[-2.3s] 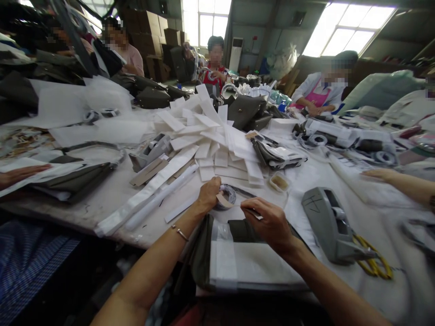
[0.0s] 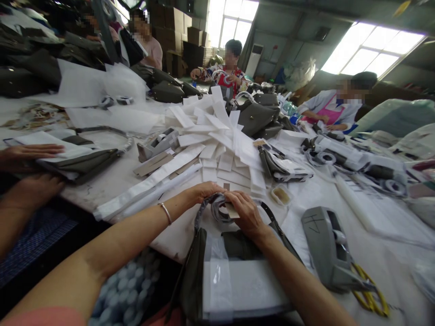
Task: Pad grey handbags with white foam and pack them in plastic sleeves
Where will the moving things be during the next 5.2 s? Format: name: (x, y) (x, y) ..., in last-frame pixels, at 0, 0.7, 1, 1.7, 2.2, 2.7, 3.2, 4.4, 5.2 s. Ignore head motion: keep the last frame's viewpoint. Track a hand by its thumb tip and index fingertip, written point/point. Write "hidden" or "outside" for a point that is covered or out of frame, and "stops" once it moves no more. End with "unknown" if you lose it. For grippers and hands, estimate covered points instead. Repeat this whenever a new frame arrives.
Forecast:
coiled grey strap in plastic wrap: (222, 208) (228, 208) (231, 210) (218, 209) (218, 209) (218, 205) (216, 205) (217, 204) (229, 208)
thin white cardboard strip: (232, 211) (233, 204) (232, 205) (223, 202) (223, 200) (221, 195) (219, 193) (219, 198) hidden
grey handbag padded with white foam: (239, 274) (241, 272) (242, 274) (237, 275) (232, 265) (237, 264) (236, 263) (237, 272) (242, 267)
left hand: (232, 192)/(225, 198) (231, 200)/(229, 204) (231, 213)/(231, 202) (225, 202)/(220, 203) (226, 203)/(218, 201) (223, 200)/(217, 197) (222, 199)/(216, 196) (219, 200)/(214, 197) (229, 194)/(230, 199)
right hand: (231, 205)/(221, 197) (231, 209)/(231, 204) (232, 212)/(232, 212) (227, 211)/(222, 201) (247, 226)/(246, 203) (364, 268)/(353, 268) (374, 299)/(370, 300) (219, 201)/(227, 196) (236, 198)/(230, 193)

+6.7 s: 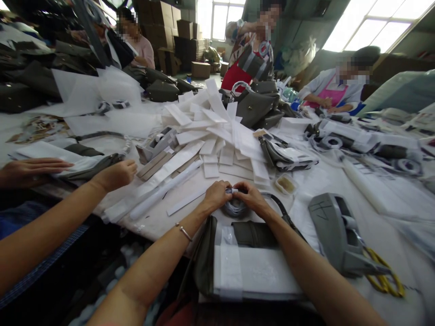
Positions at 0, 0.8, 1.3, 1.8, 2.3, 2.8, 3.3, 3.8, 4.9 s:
thin white cardboard strip: (233, 191) (233, 191) (234, 192) (235, 192) (234, 192) (236, 193) (234, 194) (236, 192) (243, 194)
left hand: (231, 195)/(232, 189) (232, 195)/(231, 190) (231, 196)/(230, 190) (231, 196)/(232, 191) (231, 195)/(232, 190) (232, 195)/(232, 190) (230, 199)/(232, 191) (229, 199)/(232, 189) (247, 195)/(243, 195)
right hand: (234, 193)/(234, 189) (232, 186)/(233, 178) (234, 187)/(234, 184) (236, 183)/(237, 179) (237, 192)/(237, 190) (241, 196)/(238, 192) (236, 198)/(233, 192) (237, 198)/(236, 185) (250, 201)/(242, 199)

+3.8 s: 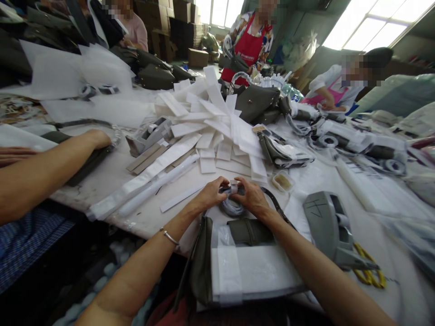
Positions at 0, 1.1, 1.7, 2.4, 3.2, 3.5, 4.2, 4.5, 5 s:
coiled grey strap in plastic wrap: (232, 203) (236, 202) (233, 197) (235, 199) (233, 199) (233, 198) (232, 201) (227, 200) (228, 193)
thin white cardboard strip: (233, 188) (242, 192) (242, 198) (245, 197) (242, 193) (241, 192) (235, 193) (233, 192) (232, 189)
left hand: (225, 196)/(229, 186) (247, 193)/(242, 193) (242, 201)/(239, 193) (242, 209)/(241, 198) (239, 207)/(238, 198) (242, 203)/(237, 199) (235, 197)/(231, 192) (231, 193)/(228, 189) (235, 192)/(228, 188)
right hand: (233, 194)/(233, 182) (249, 199)/(241, 197) (249, 200)/(239, 202) (243, 195)/(244, 198) (242, 192)/(245, 191) (239, 197)/(238, 186) (238, 189)/(234, 191) (239, 203)/(231, 194) (296, 203)/(290, 197)

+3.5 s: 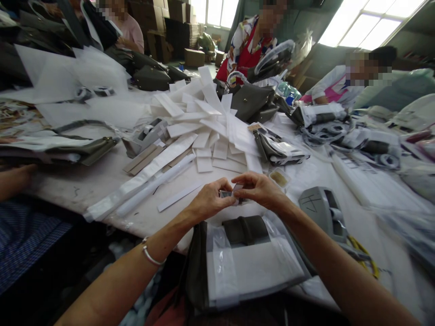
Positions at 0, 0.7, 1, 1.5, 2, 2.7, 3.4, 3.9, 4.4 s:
thin white cardboard strip: (236, 189) (230, 190) (228, 189) (227, 187) (229, 185) (231, 188) (233, 190) (227, 185) hidden
grey handbag padded with white foam: (247, 259) (245, 259) (244, 261) (238, 251) (234, 245) (244, 253) (244, 262) (243, 259) (244, 257)
left hand: (237, 200)/(232, 196) (230, 195)/(227, 189) (227, 191)/(223, 187) (230, 190)/(223, 186) (231, 188)/(222, 182) (232, 190)/(224, 184) (233, 195)/(226, 191) (227, 188)/(222, 183) (228, 190)/(228, 188)
right hand: (234, 195)/(233, 183) (233, 187)/(229, 189) (234, 200)/(227, 191) (289, 199)/(283, 192) (353, 234)/(345, 237) (360, 272)/(357, 270) (233, 195)/(244, 185) (233, 194)/(244, 180) (234, 189)/(227, 185)

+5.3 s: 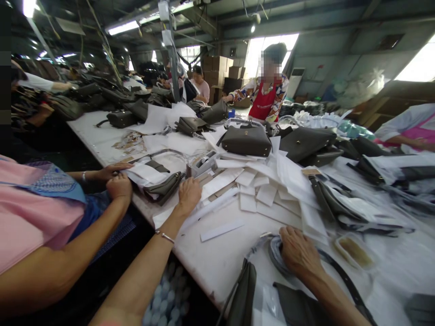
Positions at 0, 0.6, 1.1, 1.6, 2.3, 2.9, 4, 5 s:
coiled grey strap in plastic wrap: (279, 254) (282, 256) (280, 255) (279, 249) (280, 253) (323, 281) stops
brown hang tag with string: hidden hidden hidden hidden (210, 146) (265, 205) (273, 242) (286, 244)
left hand: (201, 189)/(201, 183) (198, 186)/(202, 185) (204, 158)/(202, 158) (204, 156)/(201, 154) (213, 138)/(211, 141) (260, 192)/(263, 197) (277, 255)/(276, 247) (279, 241)/(274, 252)
right hand: (289, 240)/(283, 241) (291, 243)/(280, 228) (292, 244)/(280, 228) (293, 250)/(279, 230) (290, 244)/(278, 227) (283, 234)/(271, 214) (282, 240)/(274, 236) (285, 249)/(283, 235)

